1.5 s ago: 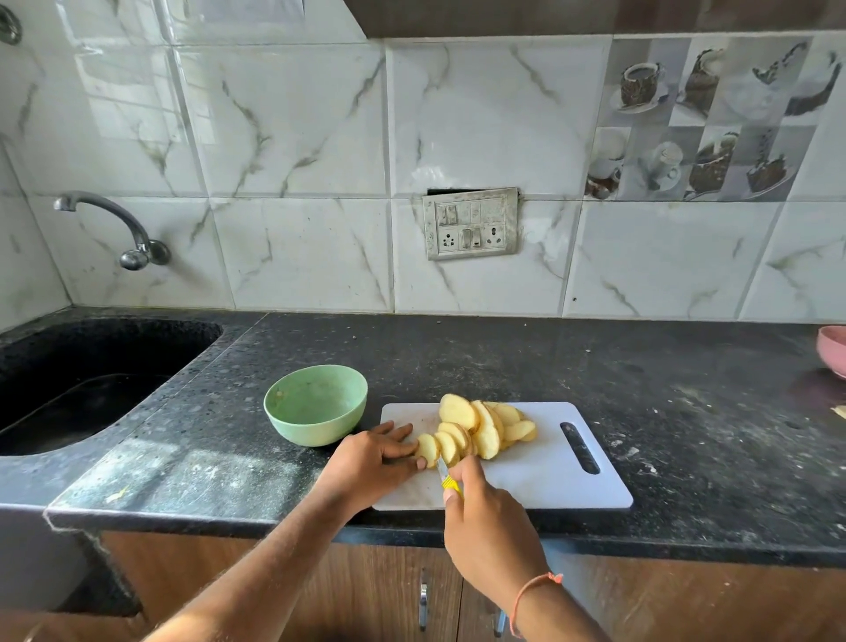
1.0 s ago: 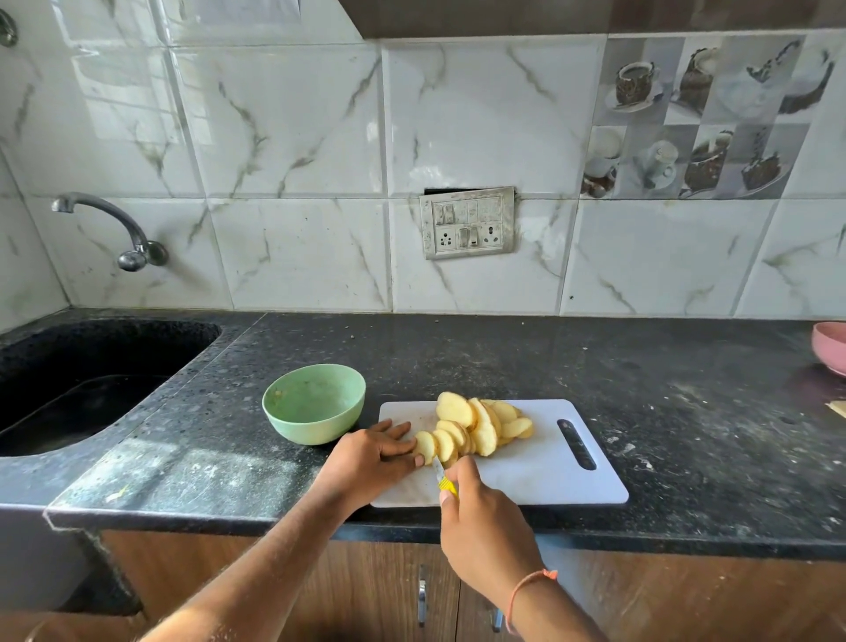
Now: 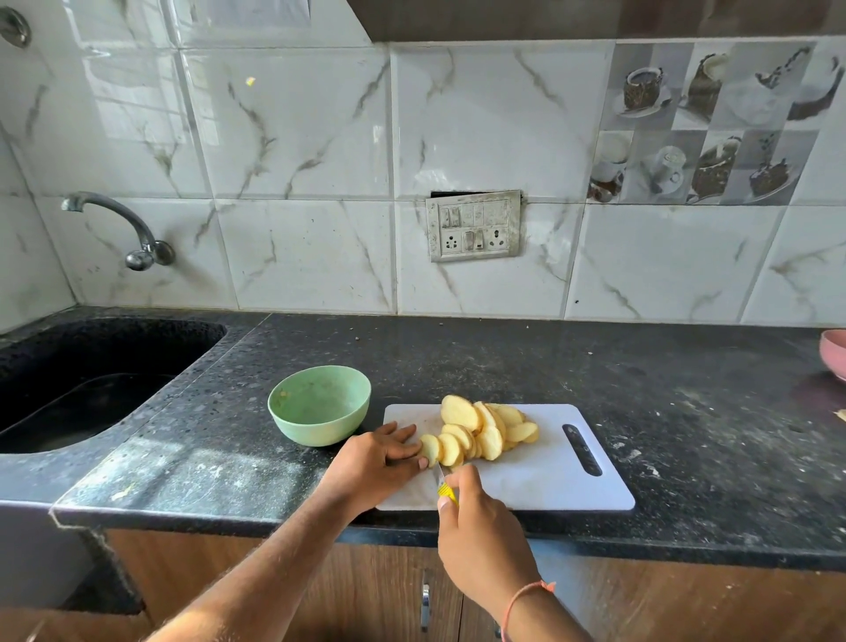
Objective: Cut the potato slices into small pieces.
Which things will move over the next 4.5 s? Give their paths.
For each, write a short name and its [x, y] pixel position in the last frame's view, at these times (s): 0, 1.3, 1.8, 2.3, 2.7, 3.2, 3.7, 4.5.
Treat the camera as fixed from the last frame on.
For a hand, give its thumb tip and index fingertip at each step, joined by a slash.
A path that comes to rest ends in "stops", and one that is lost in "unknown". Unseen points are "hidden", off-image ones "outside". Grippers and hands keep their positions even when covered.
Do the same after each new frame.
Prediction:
yellow-handled knife: [446, 488] [441, 517] [481, 431] [476, 432] [482, 429] [518, 413] [550, 407] [553, 406]
small round potato end piece: [430, 450] [426, 452] [424, 449] [423, 450] [424, 448] [413, 446] [420, 446] [402, 444]
left hand: [423, 464]/[424, 439] [408, 430]/[426, 438] [441, 469]/[426, 430] [430, 469]/[426, 433] [441, 469]/[414, 416] [430, 451]/[421, 424] [463, 471]/[443, 412] [451, 412]/[465, 384]
right hand: [445, 488]/[445, 483] [450, 519]/[449, 513] [489, 439]/[483, 430] [474, 442]/[470, 432] [482, 440]/[475, 431] [519, 427]/[508, 420] [552, 416]/[542, 410] [556, 419]/[545, 408]

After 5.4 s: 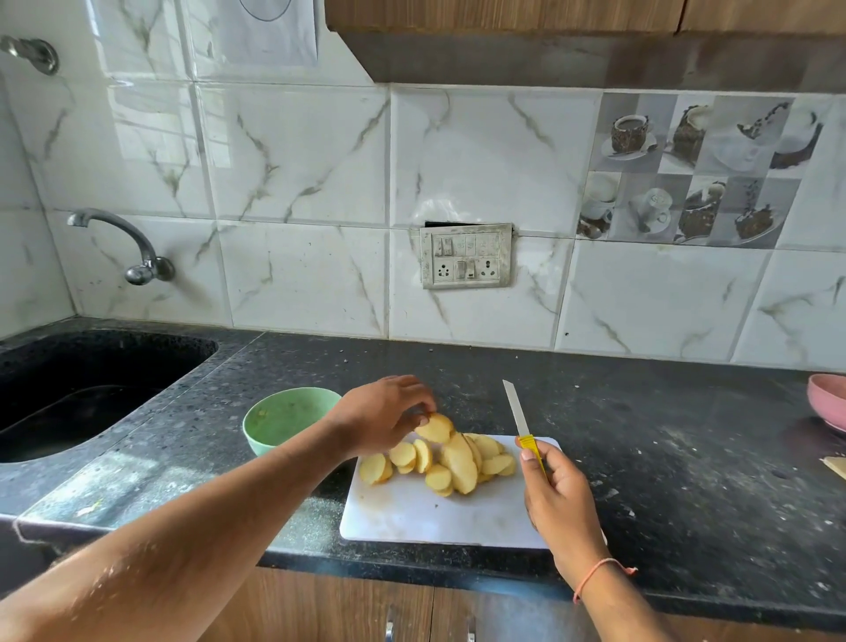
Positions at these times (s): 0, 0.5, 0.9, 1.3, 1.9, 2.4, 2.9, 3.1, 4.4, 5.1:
yellow-handled knife: [525, 439] [518, 443] [432, 478] [386, 483] [417, 486] [418, 486] [398, 480] [397, 480] [430, 520] [381, 466]
large oval potato slice: [434, 428] [398, 402] [357, 421] [353, 436] [366, 486] [380, 483] [380, 481] [381, 481] [383, 481] [375, 481]
small round potato end piece: [374, 469] [374, 469] [374, 469] [383, 456] [405, 443] stops
left hand: [426, 414]/[433, 408] [383, 404]/[391, 409] [345, 429]/[362, 425] [339, 438]/[355, 431] [366, 505]/[363, 495] [385, 507]/[373, 455] [390, 506]/[382, 478] [390, 505]/[380, 472] [393, 506]/[384, 458] [386, 506]/[377, 454]
right hand: [528, 450]/[516, 442] [518, 456]/[508, 452] [438, 491]/[433, 471] [407, 522]/[384, 454] [429, 499]/[417, 447] [423, 494]/[416, 452] [409, 480]/[401, 455] [409, 485]/[400, 463] [445, 528]/[432, 473] [393, 483]/[389, 472]

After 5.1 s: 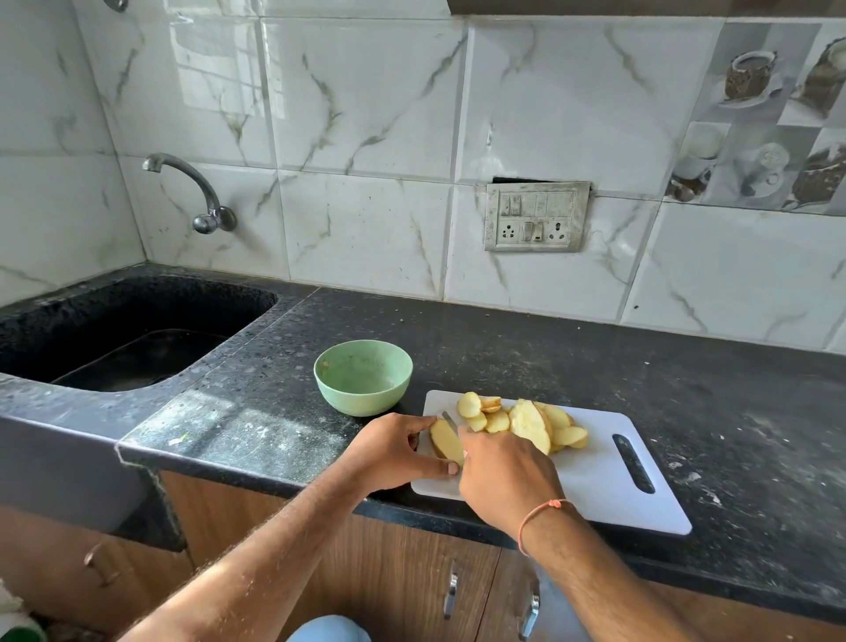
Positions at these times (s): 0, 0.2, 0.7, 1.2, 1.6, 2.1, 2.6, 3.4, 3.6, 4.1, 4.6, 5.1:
yellow-handled knife: [455, 428] [461, 437] [479, 471] [507, 488] [466, 441] [452, 424] [452, 425] [482, 485] [492, 501] [481, 459] [454, 432] [472, 469]
large oval potato slice: [446, 441] [447, 442] [458, 446] [459, 448] [454, 446] [448, 444] [446, 442] [467, 454] [469, 454] [465, 454] [454, 447] [469, 456]
left hand: [457, 466]/[445, 415] [459, 466]/[446, 417] [464, 471]/[455, 426] [463, 470]/[453, 422] [459, 468]/[451, 430] [458, 471]/[449, 424] [457, 470]/[451, 426] [467, 474]/[460, 435] stops
right hand: [468, 445]/[461, 434] [488, 463]/[461, 420] [519, 510]/[489, 450] [532, 516]/[514, 454] [487, 458]/[469, 427] [470, 447]/[458, 422] [464, 450]/[455, 432] [515, 528]/[489, 467] [531, 550]/[502, 482] [502, 487]/[485, 435] [478, 464]/[461, 423] [508, 510]/[479, 452]

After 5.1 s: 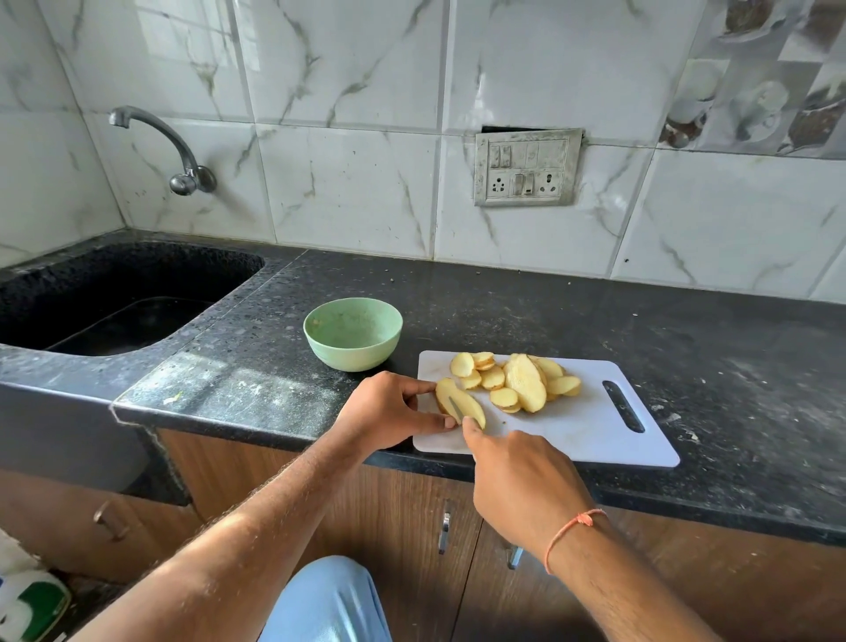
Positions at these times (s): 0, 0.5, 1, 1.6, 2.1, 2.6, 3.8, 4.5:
yellow-handled knife: [461, 414] [477, 445] [492, 444] [445, 386] [444, 390] [442, 395] [491, 444] [534, 389]
left hand: [457, 418]/[452, 384] [457, 419]/[450, 385] [453, 415]/[449, 390] [453, 412]/[442, 391] [452, 409]/[449, 398] [449, 416]/[440, 422] [447, 420]/[440, 407] [502, 430]/[457, 380]
right hand: [496, 450]/[468, 398] [515, 483]/[487, 424] [509, 443]/[489, 414] [473, 418]/[455, 405] [470, 421]/[450, 374] [473, 424]/[448, 373] [515, 460]/[492, 410] [543, 402]/[530, 368]

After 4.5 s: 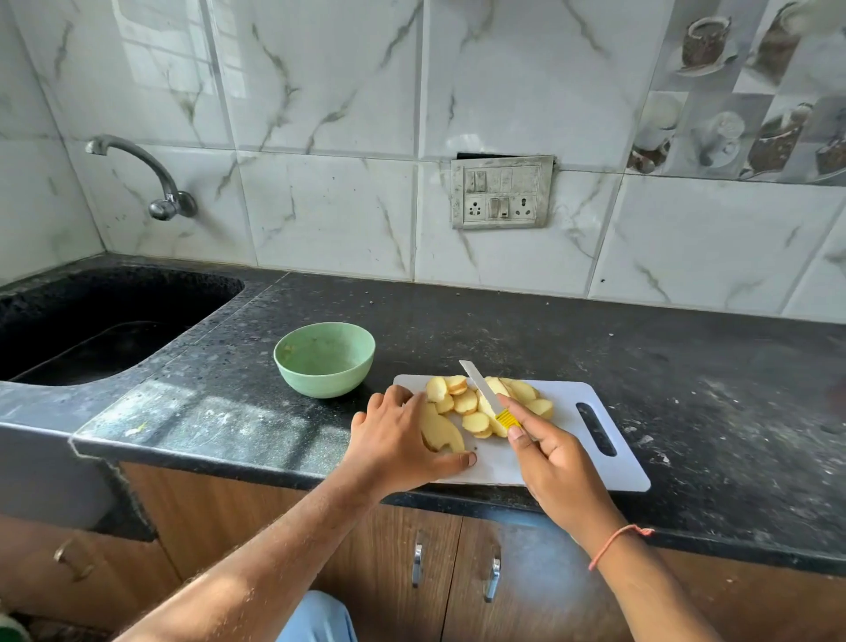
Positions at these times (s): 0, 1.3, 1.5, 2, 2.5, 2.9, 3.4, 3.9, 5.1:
yellow-handled knife: [502, 414] [505, 414] [505, 414] [485, 424] [436, 423] [429, 415] [449, 452] [459, 457] [433, 434]
large oval potato slice: [440, 429] [426, 430] [422, 437] [410, 429] stops
left hand: [472, 456]/[430, 405] [425, 446]/[451, 419] [428, 449]/[429, 421] [426, 445]/[414, 418] stops
right hand: [511, 428]/[498, 393] [512, 426]/[500, 393] [515, 426]/[501, 393] [492, 436]/[477, 401] [457, 443]/[442, 401] [456, 452]/[436, 404] [479, 488]/[459, 431] [491, 501]/[473, 438] [460, 473]/[438, 420]

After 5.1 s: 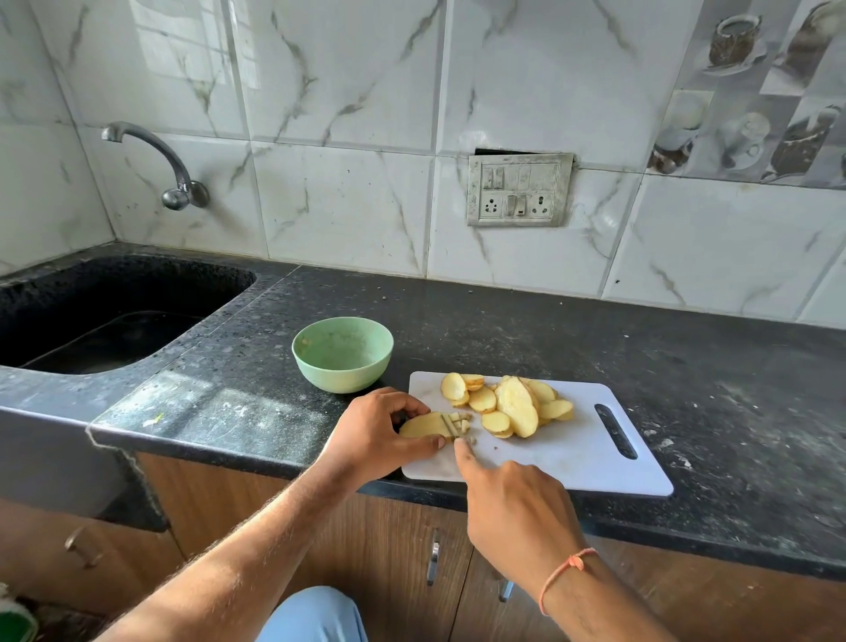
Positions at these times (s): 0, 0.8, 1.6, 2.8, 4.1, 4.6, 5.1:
yellow-handled knife: [455, 433] [456, 430] [455, 456] [446, 421] [458, 435] [450, 420] [433, 414]
right hand: [483, 473]/[460, 419] [480, 464]/[466, 407] [483, 499]/[463, 435] [471, 453]/[455, 400] [490, 473]/[471, 413] [471, 454]/[458, 398] [450, 448]/[438, 402]

